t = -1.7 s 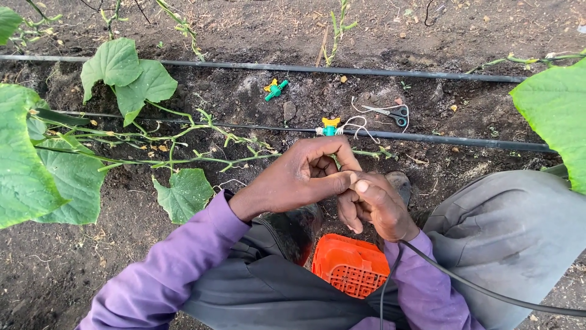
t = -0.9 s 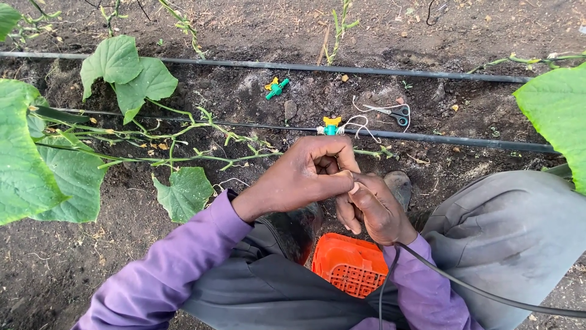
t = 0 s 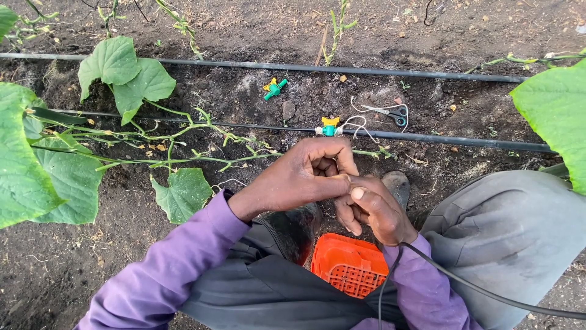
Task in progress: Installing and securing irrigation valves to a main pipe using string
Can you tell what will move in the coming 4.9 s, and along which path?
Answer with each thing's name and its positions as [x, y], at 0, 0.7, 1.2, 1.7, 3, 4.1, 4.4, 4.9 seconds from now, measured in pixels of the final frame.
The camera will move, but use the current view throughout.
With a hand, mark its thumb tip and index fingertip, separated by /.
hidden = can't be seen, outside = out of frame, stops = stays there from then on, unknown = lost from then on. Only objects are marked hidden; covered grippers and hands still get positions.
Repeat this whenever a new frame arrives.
white string: [362, 123] [362, 123] [362, 123] [362, 123] [361, 129] [338, 143] [336, 144] [334, 139]
black irrigation pipe: [375, 134] [375, 134] [375, 134] [375, 134] [359, 135] [373, 135] [372, 136] [374, 141]
left hand: [353, 183]/[355, 180] [356, 185]/[351, 182] [354, 182]/[349, 183] [346, 181]/[352, 178] [337, 139]/[338, 123] [340, 137]/[341, 129] [340, 138]/[345, 123] [347, 147]/[341, 141]
right hand: [354, 194]/[322, 200] [352, 191]/[321, 199] [349, 189]/[328, 211] [347, 191]/[322, 202] [367, 140]/[369, 132] [335, 162]/[338, 172] [333, 167]/[339, 179] [323, 174]/[329, 187]

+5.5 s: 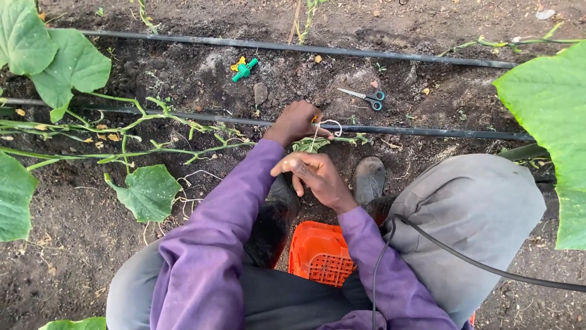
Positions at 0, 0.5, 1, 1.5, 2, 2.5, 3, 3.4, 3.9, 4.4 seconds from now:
white string: [316, 131] [320, 132] [326, 134] [333, 142] [333, 132] [335, 129] [329, 128] [327, 129] [327, 126] [326, 112]
green and yellow valve: [315, 120] [315, 122] [315, 123] [314, 126] [316, 113] [315, 117] hidden hidden hidden [315, 99]
black irrigation pipe: [353, 128] [354, 124] [353, 127] [361, 131] [358, 124] [354, 131] [351, 129] [350, 127] [352, 122] [355, 106]
left hand: [329, 138]/[312, 128] [325, 134]/[317, 122] [327, 139]/[313, 130] [325, 131]/[329, 128] [330, 107]/[327, 114] [326, 111]/[318, 117] [328, 108]/[324, 110] [330, 104]/[324, 107] [332, 97]/[322, 104] [338, 88]/[315, 100]
right hand: [289, 158]/[278, 172] [297, 154]/[293, 180] [303, 152]/[300, 178] [301, 160]/[299, 188] [315, 154]/[311, 184] [318, 158]/[311, 191] [305, 161]/[308, 196] [306, 164]/[309, 200] [313, 163]/[314, 197] [336, 151]/[333, 174]

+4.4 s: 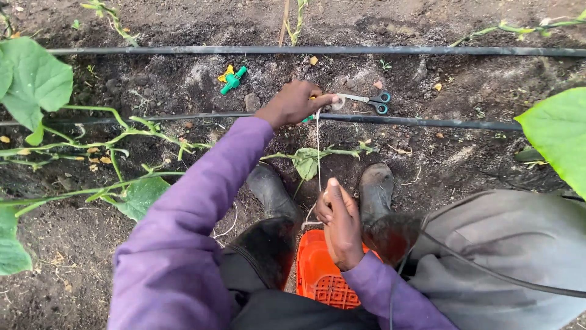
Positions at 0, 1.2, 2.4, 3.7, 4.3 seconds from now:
white string: [318, 147] [328, 128] [334, 149] [319, 132] [317, 123]
green and yellow valve: [309, 115] [307, 127] [314, 123] [305, 111] [311, 126]
black irrigation pipe: [355, 118] [323, 128] [252, 127] [337, 108] [345, 120]
left hand: [335, 100]/[310, 113] [308, 134]/[318, 120] [310, 128]/[314, 119] [311, 115]/[318, 108] [310, 132]/[312, 121]
right hand: [333, 181]/[331, 207] [325, 138]/[329, 128] [326, 127]/[331, 143] [323, 139]/[321, 161] [319, 137]/[340, 154]

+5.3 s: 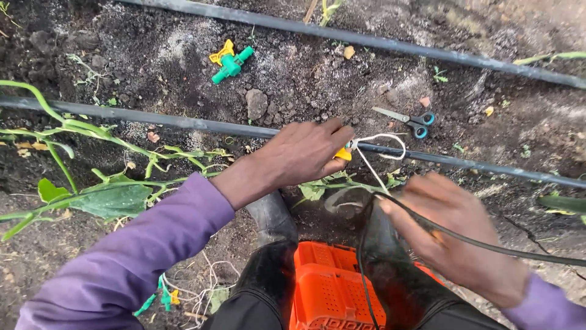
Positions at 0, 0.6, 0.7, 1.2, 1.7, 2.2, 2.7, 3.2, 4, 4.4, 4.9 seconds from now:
white string: [366, 163] [361, 164] [355, 158] [344, 180] [345, 167] [384, 167] [349, 138] [343, 135] [350, 124] [358, 127] [360, 132]
green and yellow valve: [343, 152] [346, 150] [347, 149] [342, 150] [342, 153] [348, 176] [349, 172] [350, 169] [351, 159] [346, 153] [343, 155]
black irrigation pipe: [392, 151] [405, 156] [406, 154] [394, 155] [393, 156] [396, 175] [398, 166] [403, 161] [406, 159] [406, 156] [402, 168]
left hand: [347, 165]/[345, 136] [349, 159]/[343, 141] [349, 158]/[341, 140] [345, 166]/[344, 137] [339, 162]/[350, 136] [349, 184]/[366, 161] [347, 180]/[353, 165] [353, 174]/[364, 151] [352, 172]/[365, 146] [364, 167]/[359, 141] [356, 168]/[352, 161]
right hand: [383, 207]/[405, 224] [380, 52]/[385, 111] [384, 29]/[352, 74] [402, 197]/[381, 232] [376, 177]/[369, 198] [384, 87]/[370, 105] [377, 55]/[367, 71] [370, 55]/[359, 72] [382, 17]/[371, 49] [397, 4]/[383, 35] [401, 34]/[385, 50]

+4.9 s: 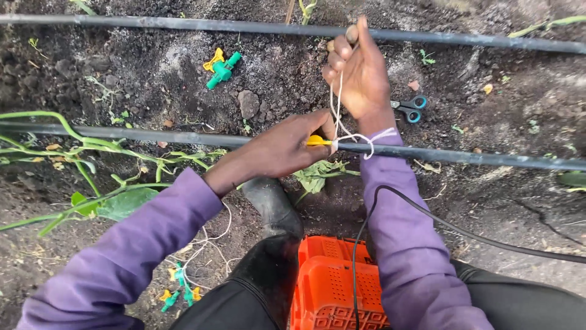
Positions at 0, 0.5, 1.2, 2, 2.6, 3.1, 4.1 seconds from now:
white string: [338, 119] [347, 136] [289, 110] [337, 155] [357, 137] [357, 147] [366, 163]
green and yellow valve: [319, 141] [317, 137] [319, 147] [316, 157] [318, 172] [324, 166] [322, 173]
black irrigation pipe: [375, 148] [386, 155] [422, 175] [383, 172] [378, 182] [376, 170] [380, 171]
left hand: [332, 152]/[328, 146] [327, 147]/[322, 146] [324, 159]/[322, 152] [321, 170]/[322, 157] [326, 186]/[345, 159] [325, 174]/[340, 161] [323, 181]/[341, 160]
right hand: [364, 23]/[350, 39] [362, 143]/[365, 130] [293, 133]/[307, 123] [380, 174]/[373, 184] [347, 150]/[344, 142] [340, 74]/[346, 97] [332, 81]/[339, 89]

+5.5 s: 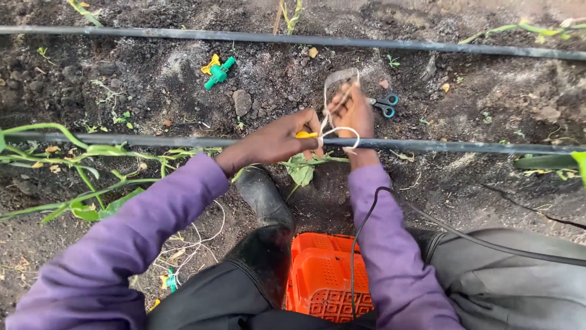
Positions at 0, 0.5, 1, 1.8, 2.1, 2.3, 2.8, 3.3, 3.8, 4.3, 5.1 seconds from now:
white string: [327, 124] [332, 131] [327, 97] [329, 131] [319, 132] [324, 133] [319, 157] [361, 122] [346, 134] [333, 134] [323, 135]
green and yellow valve: [307, 136] [306, 131] [306, 139] [309, 140] [310, 144] [310, 144] [308, 149] [310, 155] [310, 158] [312, 158] [310, 153]
black irrigation pipe: [362, 143] [366, 146] [401, 158] [332, 144] [334, 149] [334, 149] [352, 156] [358, 166] [357, 161] [361, 153] [351, 153]
left hand: [318, 143]/[317, 137] [313, 143]/[312, 137] [316, 146]/[312, 138] [307, 152]/[318, 132] [313, 156]/[314, 144] [314, 157]/[313, 147] [310, 160]/[309, 151] [317, 167]/[319, 158] [321, 176]/[318, 159] [323, 162]/[321, 153] [326, 170]/[312, 116]
right hand: [356, 84]/[347, 89] [341, 172]/[336, 170] [321, 112]/[323, 129] [353, 110]/[330, 118] [345, 98]/[324, 108] [351, 101]/[329, 110] [373, 167]/[362, 191] [357, 128]/[351, 143] [340, 86]/[336, 102] [329, 80]/[321, 97] [323, 42]/[335, 68]

